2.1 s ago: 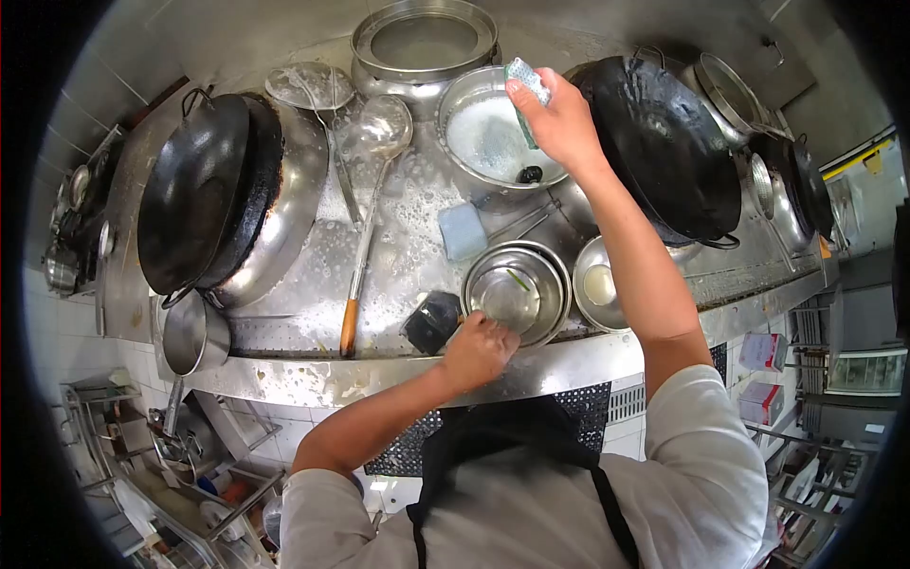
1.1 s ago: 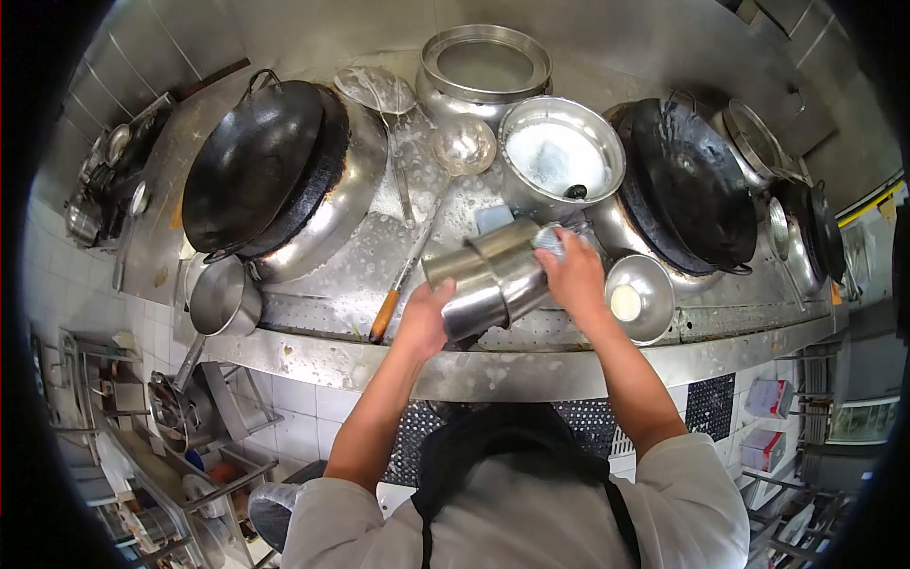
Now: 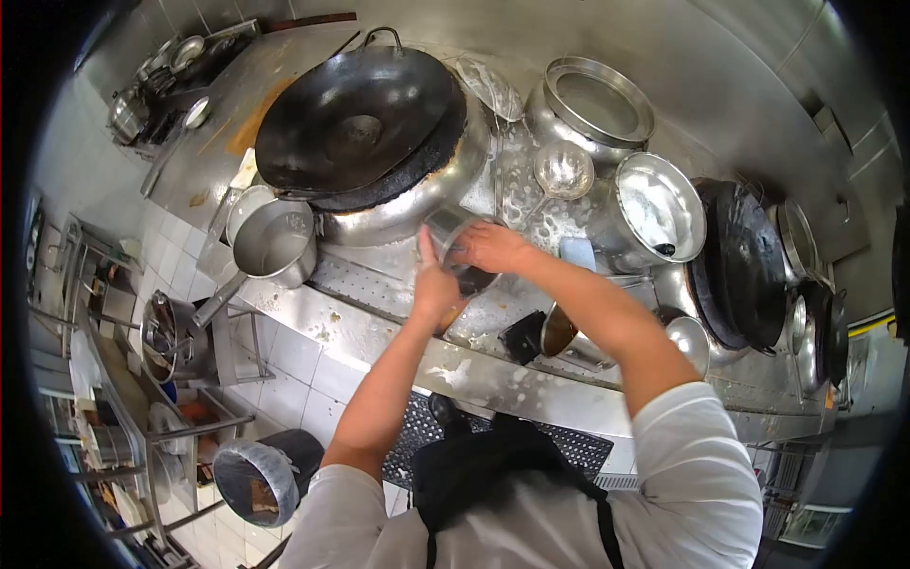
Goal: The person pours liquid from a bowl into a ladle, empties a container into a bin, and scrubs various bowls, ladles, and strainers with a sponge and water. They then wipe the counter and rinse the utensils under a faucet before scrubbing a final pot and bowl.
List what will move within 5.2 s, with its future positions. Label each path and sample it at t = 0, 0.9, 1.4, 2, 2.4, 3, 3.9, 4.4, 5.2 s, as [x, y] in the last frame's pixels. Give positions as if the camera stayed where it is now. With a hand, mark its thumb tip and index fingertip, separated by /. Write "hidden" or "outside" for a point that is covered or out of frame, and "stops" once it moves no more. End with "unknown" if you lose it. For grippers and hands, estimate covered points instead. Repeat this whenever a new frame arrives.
green and silver scouring sponge: hidden hidden [431, 289] [490, 216] [443, 236] [473, 277] [483, 196] [515, 240] hidden
small steel container: [458, 245] [461, 249] [448, 260] [466, 266] [448, 274] [439, 254] [463, 261] [462, 202] [531, 184]
larger steel container with orange residue: [572, 334] [572, 334] [572, 334] [572, 334] [572, 334] [572, 334] [572, 334] [572, 334] [635, 305]
left hand: [451, 272]/[420, 230] [439, 273]/[440, 255] [404, 263]/[380, 239] [439, 256]/[439, 261] [439, 263]/[445, 272] [388, 270]/[397, 264] [413, 245]/[433, 244] [487, 218]/[480, 209] [620, 363]/[621, 359]
right hand: [467, 258]/[460, 247] [438, 252]/[440, 249] [437, 306]/[433, 293] [466, 229]/[486, 210] [442, 234]/[453, 231] [476, 276]/[479, 257] [499, 207]/[494, 186] [522, 236]/[520, 225] [642, 226]/[640, 224]

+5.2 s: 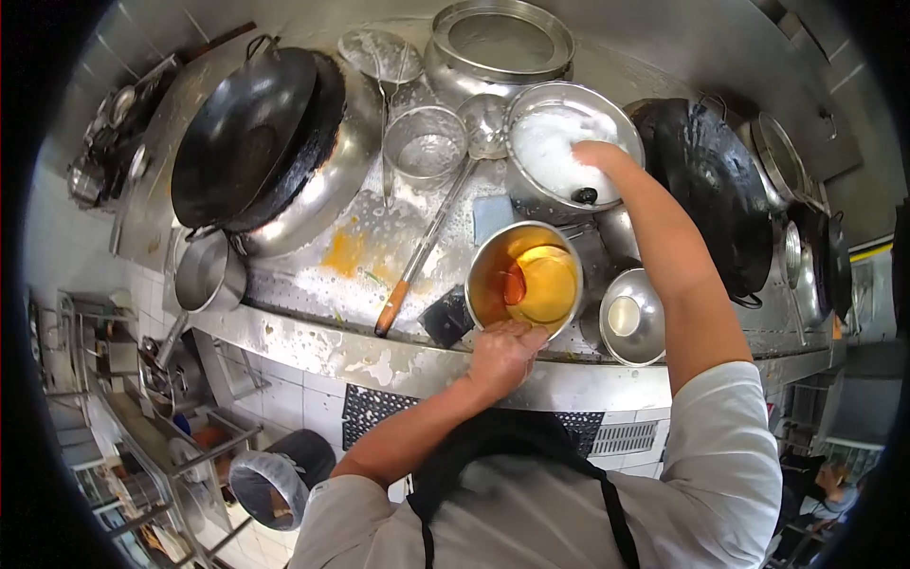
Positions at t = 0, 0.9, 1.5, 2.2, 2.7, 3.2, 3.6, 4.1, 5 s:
green and silver scouring sponge: hidden [548, 104] [450, 133] [379, 212] [353, 246] [364, 248] [376, 250] [353, 216] [344, 231]
larger steel container with orange residue: [523, 282] [335, 258] [376, 241] [362, 242] [368, 244] [374, 235] [374, 238] [342, 245] [362, 282]
left hand: [537, 344]/[536, 340] [334, 306]/[298, 283] [336, 271]/[327, 246] [348, 304]/[338, 303] [361, 305]/[348, 301] [375, 299]/[357, 294] [376, 296]/[358, 291] [331, 273]/[331, 282] [321, 306]/[313, 300]
right hand: [575, 166]/[574, 164] [532, 105]/[557, 90] [421, 119]/[444, 137] [356, 266]/[359, 264] [354, 243]/[353, 238] [378, 295]/[390, 288] [374, 252]/[371, 246] [352, 214]/[355, 199] [331, 233]/[336, 242]

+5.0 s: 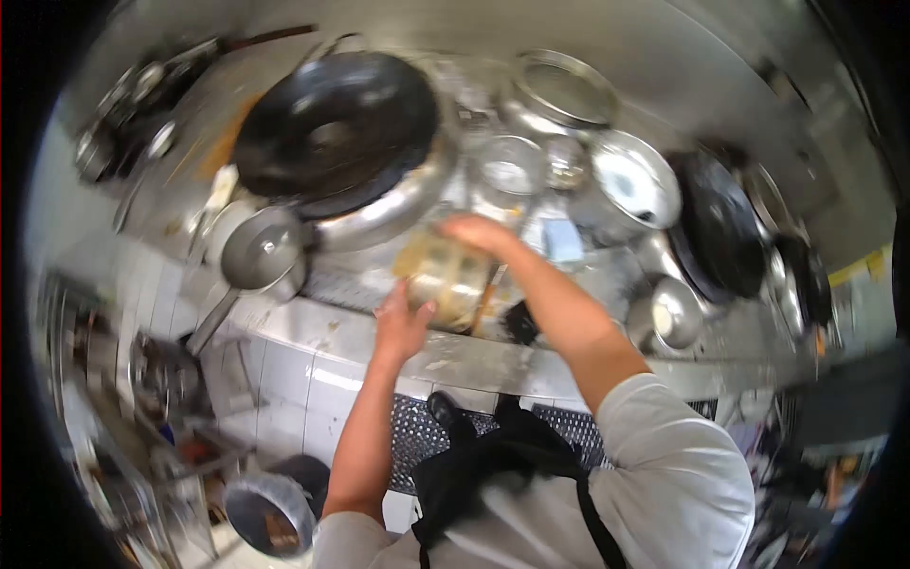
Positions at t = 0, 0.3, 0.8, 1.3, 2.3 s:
green and silver scouring sponge: [446, 229] [450, 246] [471, 260] [450, 253] [485, 258]
larger steel container with orange residue: [449, 282] [445, 288] [437, 297] [432, 291] [458, 285]
left hand: [428, 294]/[412, 290] [421, 290]/[416, 288] [435, 295]/[414, 271] [428, 308]/[413, 300] [429, 266]/[415, 277]
right hand: [436, 228]/[433, 239] [443, 274]/[451, 247] [448, 290]/[456, 268] [430, 270]/[439, 256] [491, 279]/[496, 260]

